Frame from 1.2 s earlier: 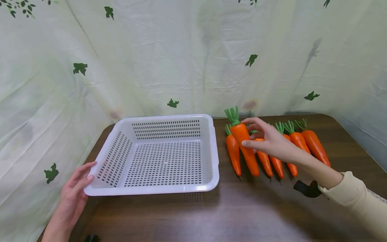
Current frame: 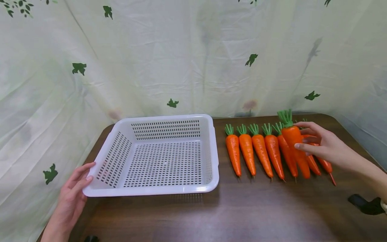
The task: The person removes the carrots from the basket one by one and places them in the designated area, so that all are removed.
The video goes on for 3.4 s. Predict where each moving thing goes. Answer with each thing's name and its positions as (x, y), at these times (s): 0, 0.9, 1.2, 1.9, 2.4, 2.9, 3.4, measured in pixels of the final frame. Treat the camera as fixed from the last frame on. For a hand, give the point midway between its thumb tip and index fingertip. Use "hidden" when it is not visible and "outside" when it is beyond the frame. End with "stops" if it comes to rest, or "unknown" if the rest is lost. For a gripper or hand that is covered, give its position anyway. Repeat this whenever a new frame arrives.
orange carrot with green top: (296, 145) (322, 143) (331, 144) (330, 145) (328, 145) (330, 145) hidden
right hand: (288, 135) (313, 133) (321, 133) (324, 137) (321, 138) (325, 139) unknown

